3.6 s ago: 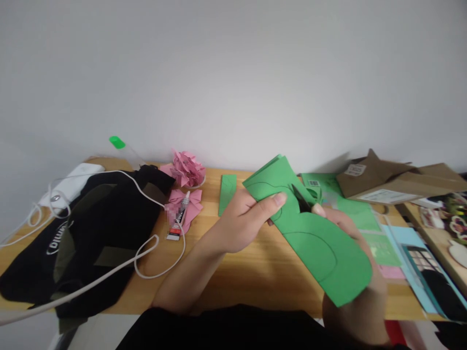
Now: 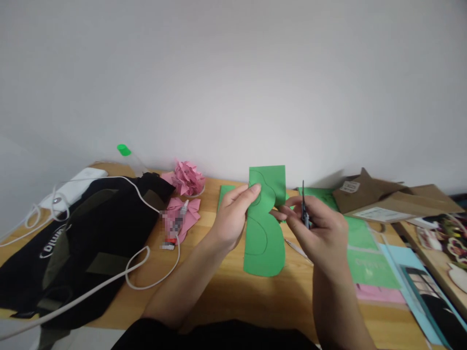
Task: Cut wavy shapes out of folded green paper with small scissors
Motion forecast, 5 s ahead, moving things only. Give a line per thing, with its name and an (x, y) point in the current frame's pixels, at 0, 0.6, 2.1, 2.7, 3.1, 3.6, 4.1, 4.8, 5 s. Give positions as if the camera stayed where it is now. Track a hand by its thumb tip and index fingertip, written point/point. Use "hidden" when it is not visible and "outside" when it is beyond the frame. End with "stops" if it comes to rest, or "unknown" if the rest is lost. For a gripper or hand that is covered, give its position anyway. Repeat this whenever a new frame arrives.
folded green paper with drawn curves: (265, 220) (264, 226) (273, 231) (270, 233) (269, 233) (268, 233) (268, 232) (264, 235) (263, 235)
small black scissors with blue grips: (304, 209) (293, 240) (290, 210) (293, 221) stops
left hand: (264, 184)/(262, 199) (260, 186)/(257, 210) (263, 193)/(254, 220) (266, 193)/(251, 221) stops
right hand: (283, 210)/(286, 214) (292, 230)/(286, 270) (289, 214)/(287, 251) (291, 216)/(301, 253) (295, 217)/(300, 255) (295, 216)/(304, 255) (294, 213)/(303, 255) (296, 216)/(307, 258) (296, 215)/(307, 257)

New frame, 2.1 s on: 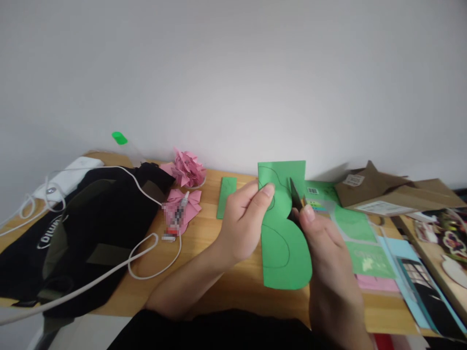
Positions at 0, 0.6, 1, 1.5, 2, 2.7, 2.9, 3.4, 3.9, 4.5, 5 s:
folded green paper with drawn curves: (281, 225) (279, 227) (278, 226) (277, 227) (277, 225) (273, 229) (271, 228) (270, 228) (268, 229) (265, 231) (264, 230)
small black scissors with blue grips: (300, 203) (302, 214) (302, 215) (302, 214) (301, 212) (302, 215) stops
left hand: (271, 184)/(260, 212) (275, 185)/(258, 214) (274, 185)/(257, 214) (274, 185)/(256, 214) (274, 186)/(257, 214) (275, 187)/(255, 214) (275, 187)/(256, 213) (276, 188)/(250, 214) (276, 189)/(248, 213) (274, 190)/(253, 215) (275, 190)/(249, 214)
right hand: (299, 207)/(294, 245) (301, 209)/(309, 247) (304, 210)/(308, 249) (305, 209)/(312, 249) (305, 206)/(311, 249) (307, 209)/(316, 252) (306, 209)/(315, 251) (308, 212)/(317, 254) (308, 211)/(321, 256) (307, 211)/(325, 254) (308, 210)/(329, 254)

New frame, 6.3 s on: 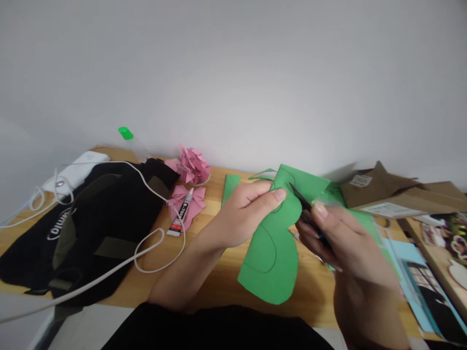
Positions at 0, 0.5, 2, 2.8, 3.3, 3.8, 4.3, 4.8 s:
folded green paper with drawn curves: (278, 231) (278, 229) (277, 233) (276, 231) (277, 230) (266, 221) (291, 240) (299, 242)
small black scissors with blue grips: (309, 211) (307, 210) (312, 210) (307, 211) (307, 212) (368, 188) (359, 196) (362, 201)
left hand: (289, 189)/(257, 209) (288, 191)/(260, 213) (287, 193)/(255, 214) (286, 189)/(259, 213) (285, 190)/(259, 215) (288, 179)/(271, 210) (299, 199)/(275, 227) (307, 213)/(296, 232)
right hand: (312, 201)/(325, 243) (309, 203)/(323, 243) (315, 203)/(316, 251) (310, 201)/(318, 250) (315, 203)/(310, 248) (361, 194)/(326, 203) (313, 205)/(355, 237) (310, 221)/(348, 240)

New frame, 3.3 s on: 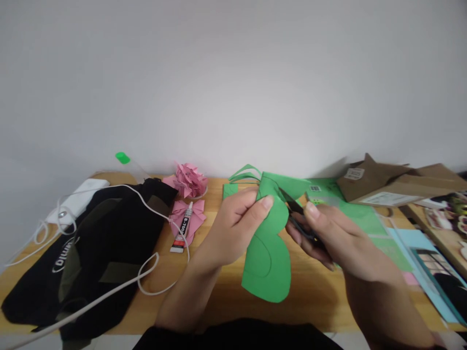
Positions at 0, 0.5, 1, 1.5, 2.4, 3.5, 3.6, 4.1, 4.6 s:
folded green paper with drawn curves: (270, 235) (258, 227) (284, 243) (291, 244) (283, 261) (287, 247) (289, 251) (286, 253) (284, 253)
small black scissors with blue grips: (298, 214) (344, 185) (339, 193) (342, 198) (353, 203) (313, 233) (314, 229) (308, 222) (306, 222)
left hand: (272, 195)/(253, 222) (273, 185)/(263, 216) (285, 202)/(269, 231) (295, 215)/(288, 235) (303, 218)/(296, 238) (285, 204)/(270, 228) (289, 206)/(276, 230) (295, 209)/(284, 230) (290, 210)/(280, 231)
right hand: (302, 204)/(305, 248) (337, 192)/(312, 203) (299, 207)/(343, 232) (297, 222)/(337, 237) (305, 224)/(337, 241) (320, 220)/(305, 255) (318, 218)/(304, 255) (309, 212)/(324, 258) (309, 211)/(324, 255)

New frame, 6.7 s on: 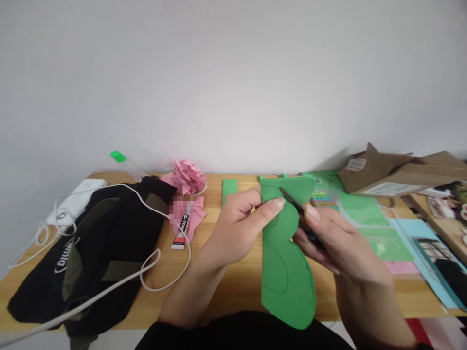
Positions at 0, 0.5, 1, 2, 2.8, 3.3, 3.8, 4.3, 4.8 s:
folded green paper with drawn curves: (285, 245) (288, 239) (288, 238) (296, 239) (296, 239) (292, 243) (290, 244) (289, 245) (285, 248)
small black scissors with blue grips: (302, 213) (301, 209) (300, 208) (295, 199) (293, 197) (297, 202) (299, 203) (299, 204) (300, 207)
right hand: (303, 205)/(319, 250) (302, 201)/(320, 247) (299, 201)/(314, 245) (299, 200)/(309, 242) (294, 197)/(309, 235) (297, 203)/(312, 236) (297, 204)/(313, 242) (297, 202)/(315, 238) (302, 205)/(325, 240)

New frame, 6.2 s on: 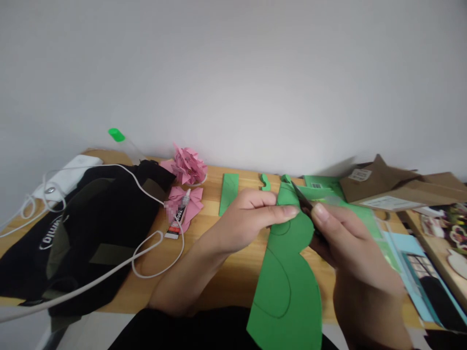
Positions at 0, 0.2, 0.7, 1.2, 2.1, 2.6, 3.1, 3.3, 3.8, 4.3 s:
left hand: (305, 208)/(288, 223) (303, 208)/(288, 224) (303, 211)/(277, 225) (302, 213)/(261, 221) (304, 214)/(279, 227) (302, 212)/(270, 224) (303, 212)/(265, 223) (305, 215)/(259, 221) stops
right hand: (310, 207)/(325, 243) (307, 208)/(321, 242) (309, 208)/(331, 245) (312, 209)/(335, 244) (315, 208)/(338, 246) (313, 208)/(338, 242) stops

